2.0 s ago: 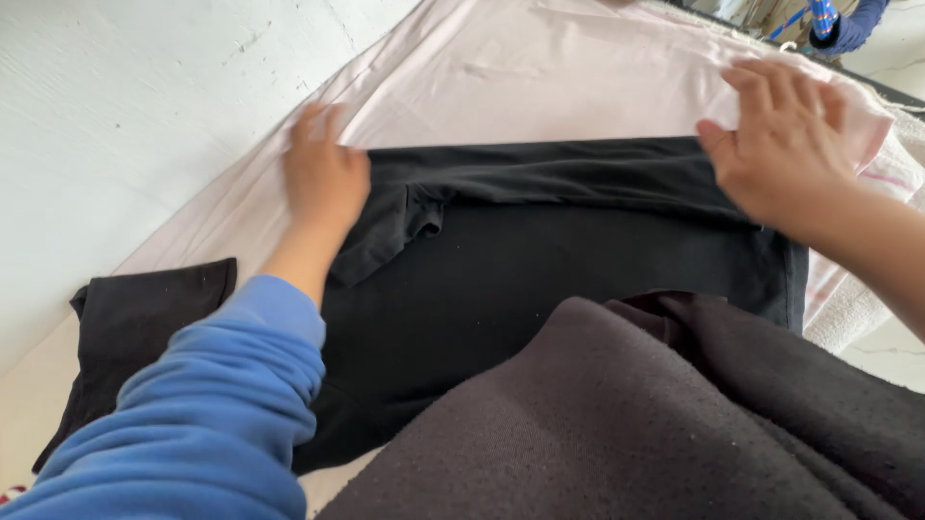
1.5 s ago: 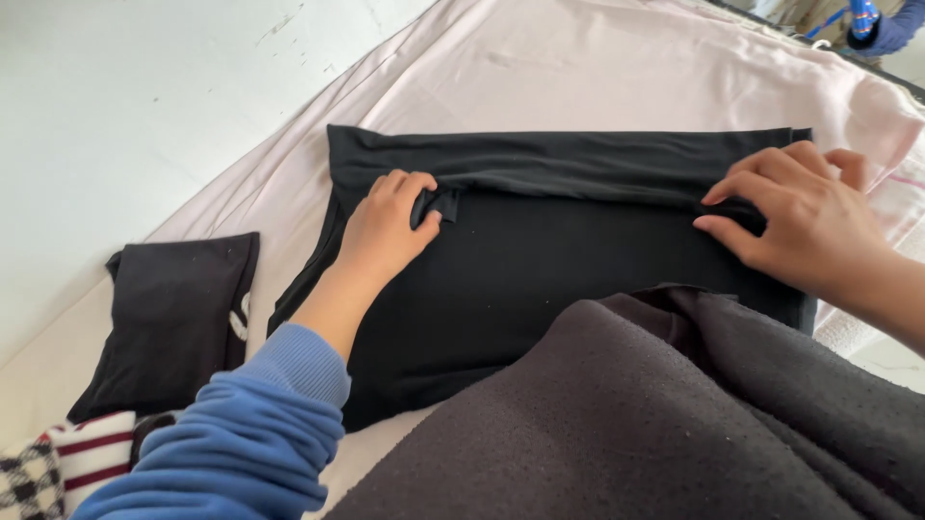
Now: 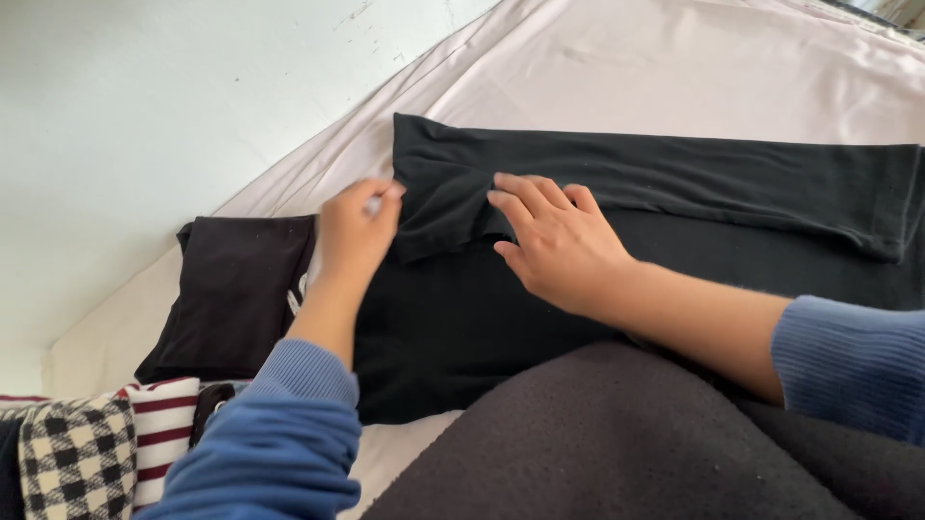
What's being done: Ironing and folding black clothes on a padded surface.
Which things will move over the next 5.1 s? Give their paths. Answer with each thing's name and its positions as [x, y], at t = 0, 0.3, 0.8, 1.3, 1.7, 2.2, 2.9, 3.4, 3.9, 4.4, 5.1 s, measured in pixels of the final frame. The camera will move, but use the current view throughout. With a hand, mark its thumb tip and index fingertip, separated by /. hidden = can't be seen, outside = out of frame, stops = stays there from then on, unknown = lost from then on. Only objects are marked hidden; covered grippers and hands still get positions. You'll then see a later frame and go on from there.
black T-shirt: [622, 246] [645, 247] [645, 247] [616, 260] [610, 260] stops
black steam iron with blue hose: hidden hidden hidden outside outside outside outside outside outside [719, 228] [710, 49]
left hand: [398, 195]/[398, 190] [464, 213]/[455, 169] [474, 218]/[454, 162] [523, 205]/[530, 190] [502, 213]/[513, 206] [543, 189]/[535, 134] [569, 188]/[562, 133] [646, 191]/[618, 133] [521, 141]/[502, 105] [417, 180]/[407, 152] [387, 374]/[354, 348]
right hand: [502, 252]/[500, 213] [506, 274]/[513, 229] [544, 269]/[530, 210] [858, 258]/[855, 245] [796, 215]/[823, 139] [733, 213]/[761, 129] [665, 210]/[685, 142] [666, 17]/outside outside [614, 234]/[657, 191] [620, 38]/outside

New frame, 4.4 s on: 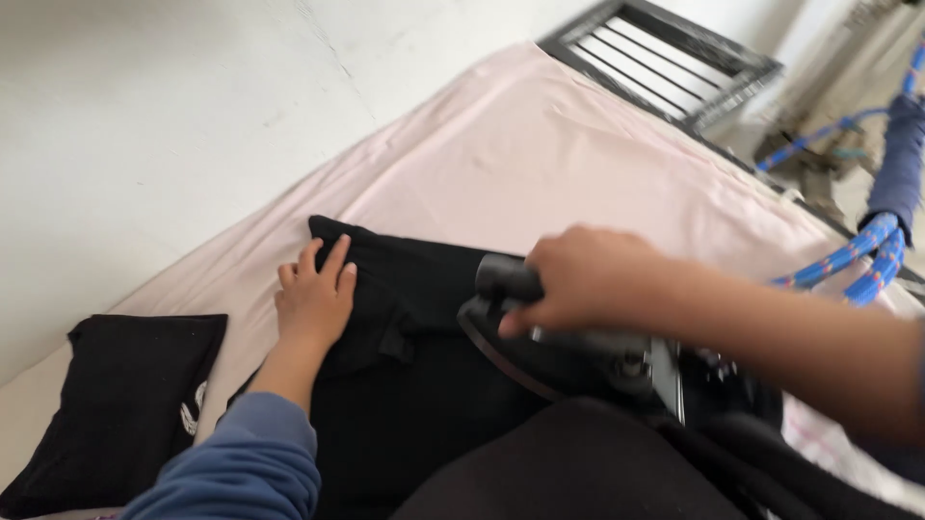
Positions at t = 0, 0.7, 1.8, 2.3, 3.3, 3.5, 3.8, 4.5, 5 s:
black T-shirt: [462, 383] [462, 383] [576, 504] [591, 429] [583, 388] [577, 394] [581, 392] [566, 411] [566, 411]
black steam iron with blue hose: [585, 347] [589, 183] [535, 216] stops
left hand: [351, 269]/[345, 241] [300, 475]/[268, 446] outside/[255, 483] [261, 406]/[280, 399] [285, 445]/[279, 434] [280, 441]/[272, 410] [430, 401]/[439, 374] [507, 518]/[494, 433] [524, 497]/[514, 437]
right hand: [513, 339]/[554, 298] [525, 164]/[538, 105] outside [855, 495]/[840, 472] [817, 443]/[832, 410] [793, 447]/[827, 423] [786, 451]/[796, 437] outside/[665, 475] outside/[653, 481]

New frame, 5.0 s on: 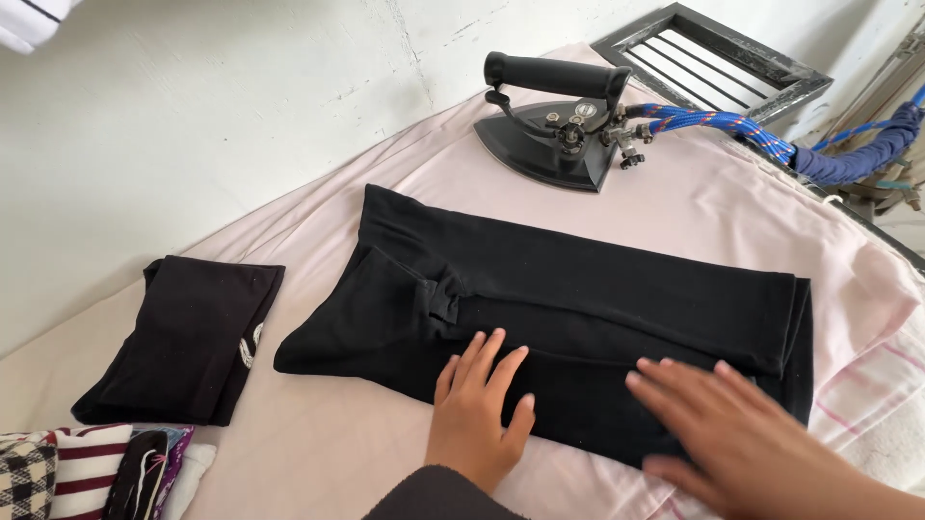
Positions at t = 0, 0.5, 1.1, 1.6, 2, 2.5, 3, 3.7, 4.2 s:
black T-shirt: [571, 321] [571, 321] [564, 324] [557, 327] [557, 327] [520, 333] [515, 330] [521, 332] [502, 318]
left hand: [524, 397]/[520, 345] [384, 205]/[377, 196] [362, 166]/[356, 166] [483, 307]/[473, 258] [254, 371]/[238, 355] [261, 349]/[252, 334] [255, 355]/[242, 340] [263, 341]/[248, 319] [268, 323]/[250, 296]
right hand: [660, 478]/[645, 383] [776, 268]/[799, 261] [780, 259]/[798, 267] [667, 326]/[677, 258] [565, 376]/[551, 319] [379, 296]/[382, 262] [389, 295]/[362, 282] [408, 281]/[381, 241] [416, 265]/[408, 229]

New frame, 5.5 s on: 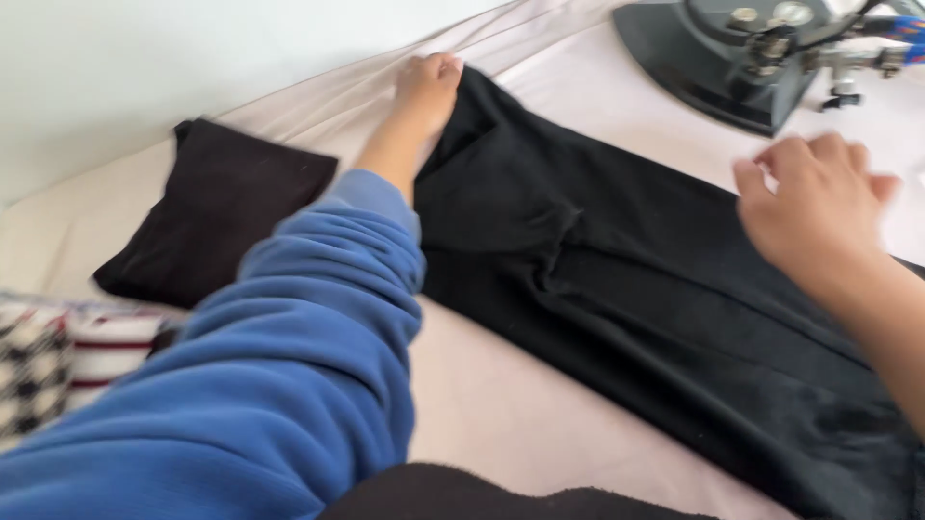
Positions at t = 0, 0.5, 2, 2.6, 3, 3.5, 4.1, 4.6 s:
black T-shirt: [658, 282] [676, 307] [666, 297] [668, 305] stops
left hand: [450, 62]/[449, 58] [487, 61]/[483, 42] [556, 286]/[545, 282] [567, 319]/[581, 306] [562, 312]/[578, 282] [578, 358]/[598, 298] [606, 365]/[627, 303] [669, 378]/[677, 298]
right hand: [746, 168]/[767, 162] [902, 244]/[917, 227] [682, 436]/[671, 366] [685, 379]/[698, 350] [712, 377]/[735, 345] [830, 411]/[860, 398] [861, 432]/[906, 385] [755, 484]/[772, 396]

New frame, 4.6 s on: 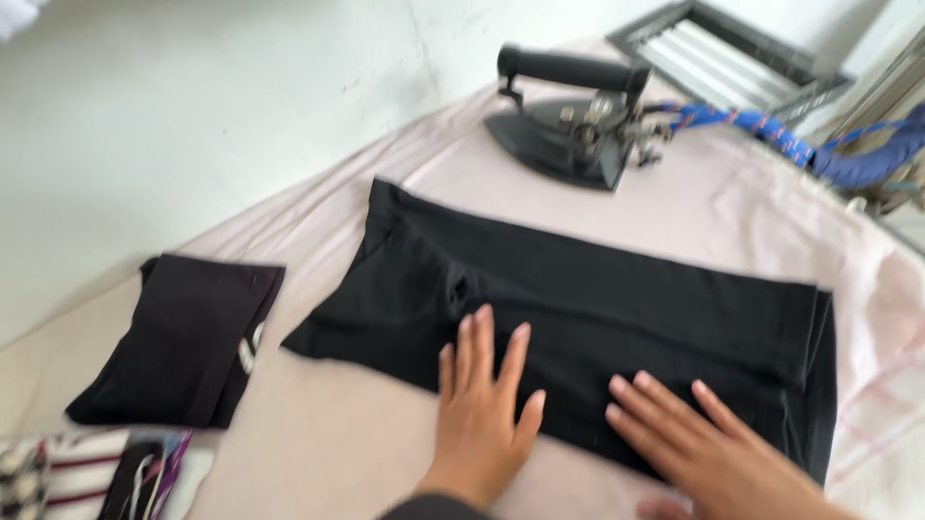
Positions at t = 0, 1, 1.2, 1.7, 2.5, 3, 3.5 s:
black steam iron with blue hose: [571, 130] [603, 336] [581, 443] [563, 454] [733, 502] [727, 306] [616, 189]
left hand: [548, 405]/[534, 333] [413, 340]/[420, 304] [435, 322]/[448, 286] [434, 305]/[441, 297] [357, 355]/[356, 334] [491, 333]/[488, 337] [518, 398]/[516, 364]
right hand: [643, 488]/[627, 400] [506, 321]/[565, 294] [489, 430]/[548, 392] [464, 430]/[542, 406] [704, 484]/[745, 445] [668, 288]/[720, 262] [552, 165]/[580, 132]

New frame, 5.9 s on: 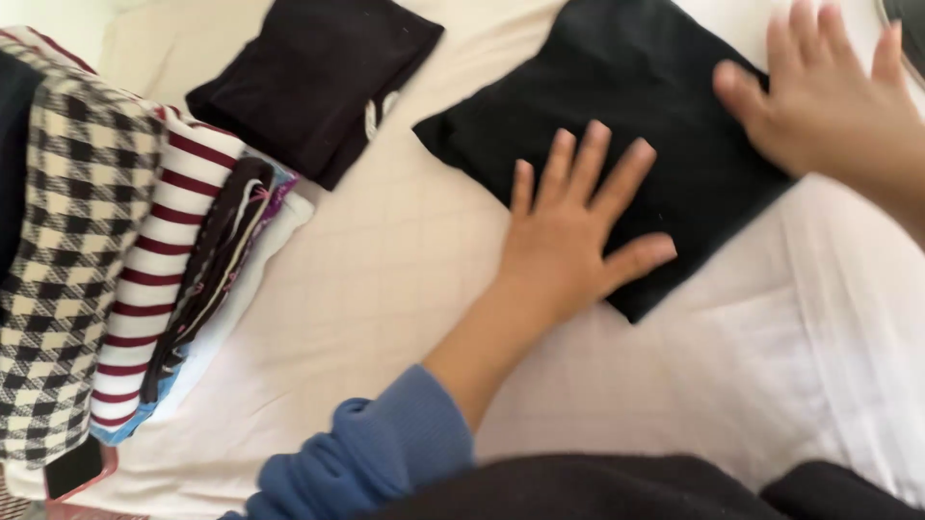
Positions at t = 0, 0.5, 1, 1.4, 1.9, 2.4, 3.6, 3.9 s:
black T-shirt: [614, 137] [647, 149] outside [650, 154] [642, 145] [645, 158] [713, 105] [728, 93]
left hand: [665, 247]/[646, 143] [486, 148]/[444, 123] [468, 98]/[476, 48] [517, 297]/[496, 254] [516, 291]/[499, 259] [508, 315]/[504, 310] unknown
right hand: [723, 72]/outside [641, 1]/outside [874, 85]/[858, 81] [843, 268]/[847, 227] [740, 250]/[738, 223] [556, 317]/[538, 302] [723, 196]/[660, 244] outside

